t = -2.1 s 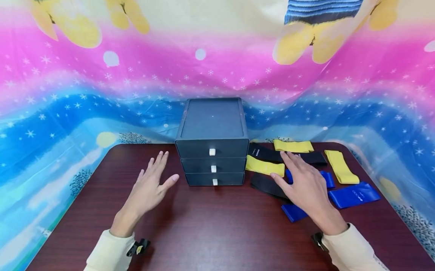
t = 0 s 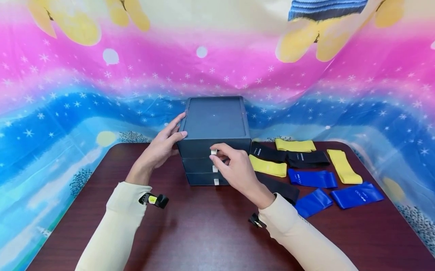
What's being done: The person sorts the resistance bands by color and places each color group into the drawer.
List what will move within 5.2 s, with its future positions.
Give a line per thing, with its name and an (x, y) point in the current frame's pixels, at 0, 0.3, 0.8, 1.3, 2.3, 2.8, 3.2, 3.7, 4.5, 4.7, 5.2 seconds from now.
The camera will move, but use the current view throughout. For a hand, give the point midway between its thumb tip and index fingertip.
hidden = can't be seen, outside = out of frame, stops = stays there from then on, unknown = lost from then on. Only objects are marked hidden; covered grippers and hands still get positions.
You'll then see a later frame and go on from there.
dark gray drawer with white tab: (213, 148) (213, 148) (214, 152) (212, 160) (212, 168) stops
blue resistance band: (311, 204) (311, 204) (311, 204) (311, 204) (311, 204) (311, 204) (311, 204) (311, 204) (311, 204) (311, 204) (303, 199)
right hand: (212, 154) (211, 154) (211, 161) (210, 177) (210, 195) (220, 195) (254, 192) (298, 183) (321, 185) (320, 187) (320, 191)

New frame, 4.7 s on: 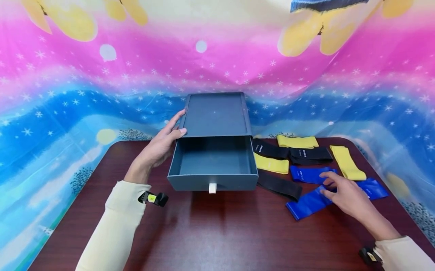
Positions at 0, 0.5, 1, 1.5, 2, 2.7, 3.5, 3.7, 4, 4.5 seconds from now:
blue resistance band: (310, 202) (309, 201) (309, 201) (309, 201) (310, 200) (306, 192) (285, 156) (280, 142) (270, 123) (231, 132)
right hand: (324, 184) (323, 188) (324, 191) (324, 192) (322, 190) (315, 177) (300, 134) (297, 116) (283, 96) (234, 104)

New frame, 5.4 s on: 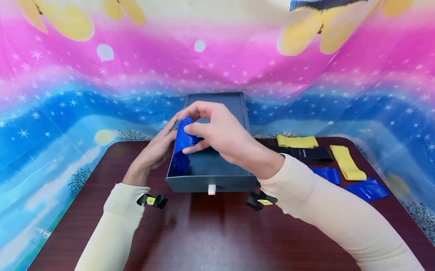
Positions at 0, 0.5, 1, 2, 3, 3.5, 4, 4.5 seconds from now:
blue resistance band: (184, 145) (209, 156) (216, 162) stops
blue resistance band: (326, 175) (326, 175) (326, 175) (326, 175) (326, 175) (326, 175) (303, 172) (302, 172)
right hand: (185, 126) (209, 139) (224, 147) (249, 142) (299, 151) (298, 164) (296, 171) (294, 173)

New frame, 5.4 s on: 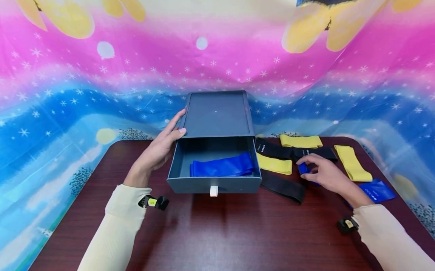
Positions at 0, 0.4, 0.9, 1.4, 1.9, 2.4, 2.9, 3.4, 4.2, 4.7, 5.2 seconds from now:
blue resistance band: (305, 170) (313, 173) (298, 160) (289, 146) (283, 130) (249, 133) (225, 145) (194, 154) (194, 162) (211, 166) (222, 167)
right hand: (302, 170) (307, 163) (306, 151) (297, 135) (292, 117) (259, 111) (224, 129) (191, 141) (199, 152) (224, 157) (239, 155)

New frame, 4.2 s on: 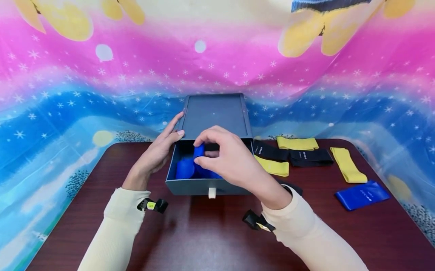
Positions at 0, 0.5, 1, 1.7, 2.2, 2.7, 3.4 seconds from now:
blue resistance band: (192, 163) (208, 167) (220, 168) stops
right hand: (197, 153) (222, 158) (237, 156) (256, 153) (291, 154) (323, 159) (364, 174)

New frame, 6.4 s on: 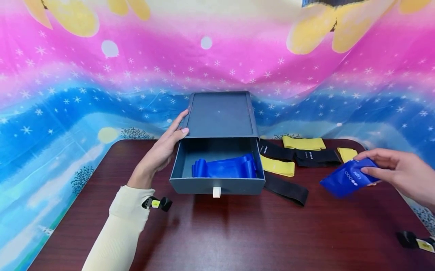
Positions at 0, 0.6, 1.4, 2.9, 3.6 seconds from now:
blue resistance band: (349, 178) (321, 155) (283, 130) (204, 157) (217, 166)
right hand: (362, 163) (332, 138) (293, 109) (210, 142) (232, 153)

